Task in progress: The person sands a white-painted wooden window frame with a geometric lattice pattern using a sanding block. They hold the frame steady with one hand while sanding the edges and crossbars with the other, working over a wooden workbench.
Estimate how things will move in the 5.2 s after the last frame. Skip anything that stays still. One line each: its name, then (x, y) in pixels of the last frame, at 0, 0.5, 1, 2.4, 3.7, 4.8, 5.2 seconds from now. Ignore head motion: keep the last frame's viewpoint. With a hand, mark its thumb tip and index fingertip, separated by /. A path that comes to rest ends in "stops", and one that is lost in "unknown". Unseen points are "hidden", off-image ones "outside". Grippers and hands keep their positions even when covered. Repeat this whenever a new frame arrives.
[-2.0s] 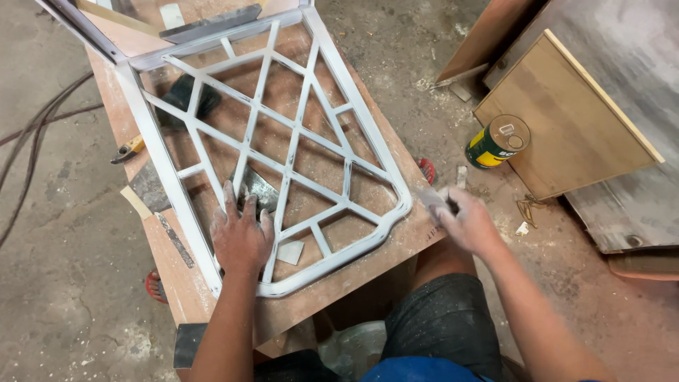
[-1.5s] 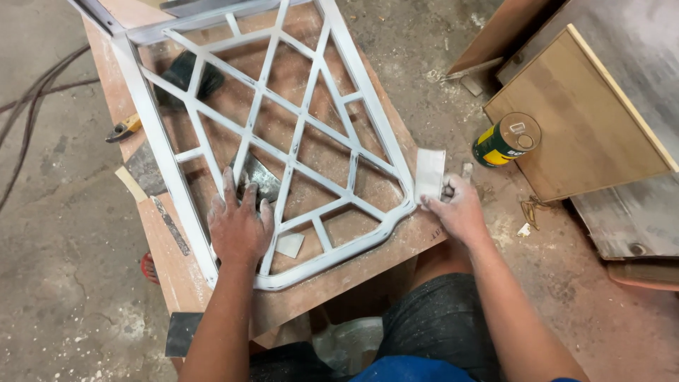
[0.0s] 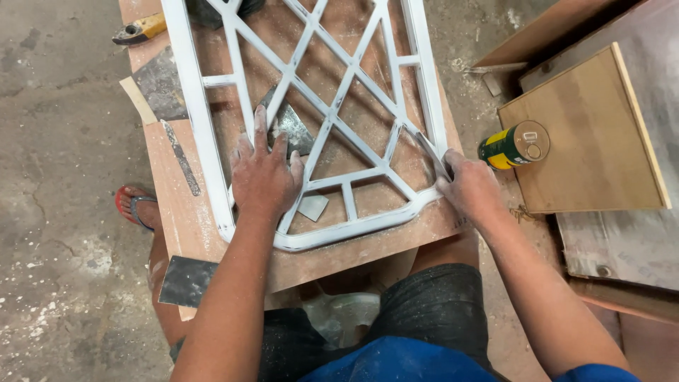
gray rectangular sanding block: (434, 157) (445, 145) (440, 140) (451, 141) (450, 153) (463, 144) (451, 140)
right hand: (437, 182)/(444, 171) (441, 175)/(455, 152) (440, 168)/(449, 149) (444, 170)/(457, 157) (443, 182)/(456, 171) (454, 161)/(459, 156) (449, 158)/(458, 163)

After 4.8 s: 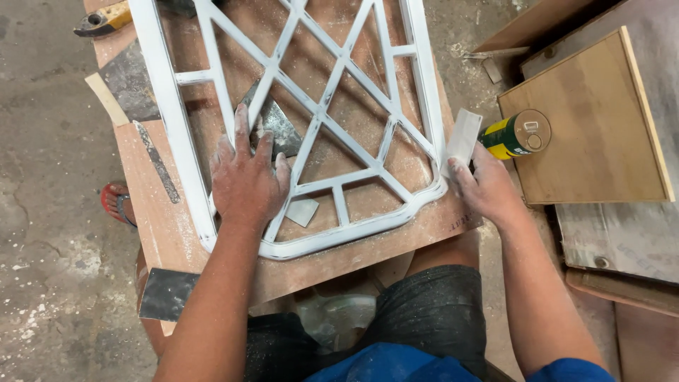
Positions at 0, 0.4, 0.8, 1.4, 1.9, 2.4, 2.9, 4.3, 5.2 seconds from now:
gray rectangular sanding block: (462, 141) (449, 136) (443, 140) (442, 136) (439, 122) (438, 108) (441, 98) (442, 132) (446, 77)
right hand: (451, 160)/(457, 154) (446, 155)/(456, 161) (440, 160)/(450, 159) (439, 158)/(449, 151) (438, 142)/(449, 134) (435, 127)/(452, 127) (435, 109)/(450, 109) (442, 145)/(450, 144) (440, 89)/(450, 83)

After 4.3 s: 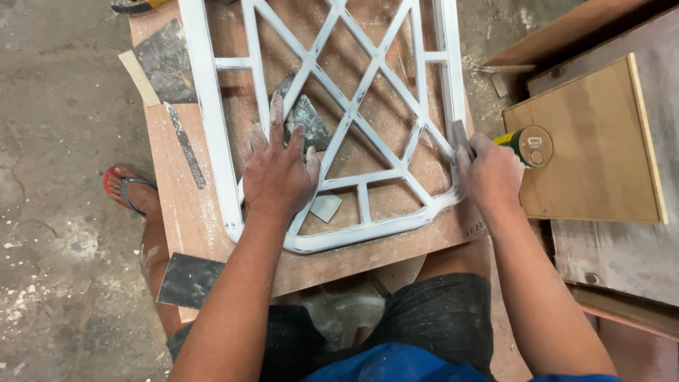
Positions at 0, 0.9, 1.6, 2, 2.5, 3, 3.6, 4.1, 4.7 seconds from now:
gray rectangular sanding block: (462, 141) (469, 88) (462, 110) (461, 79) (453, 77) (452, 43) (451, 6) outside outside
right hand: (461, 154)/(467, 153) (463, 99)/(472, 95) (455, 116)/(470, 119) (452, 83)/(464, 88) (448, 80)/(461, 91) (448, 50)/(456, 57) (450, 5)/(455, 18) outside outside

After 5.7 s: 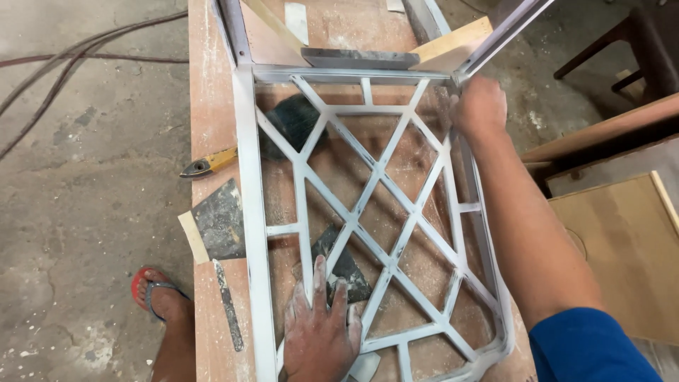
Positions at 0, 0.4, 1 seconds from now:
gray rectangular sanding block: (454, 93) (479, 167) (493, 285)
right hand: (456, 100)/(463, 104) (470, 169)/(471, 184) (488, 287)/(495, 304)

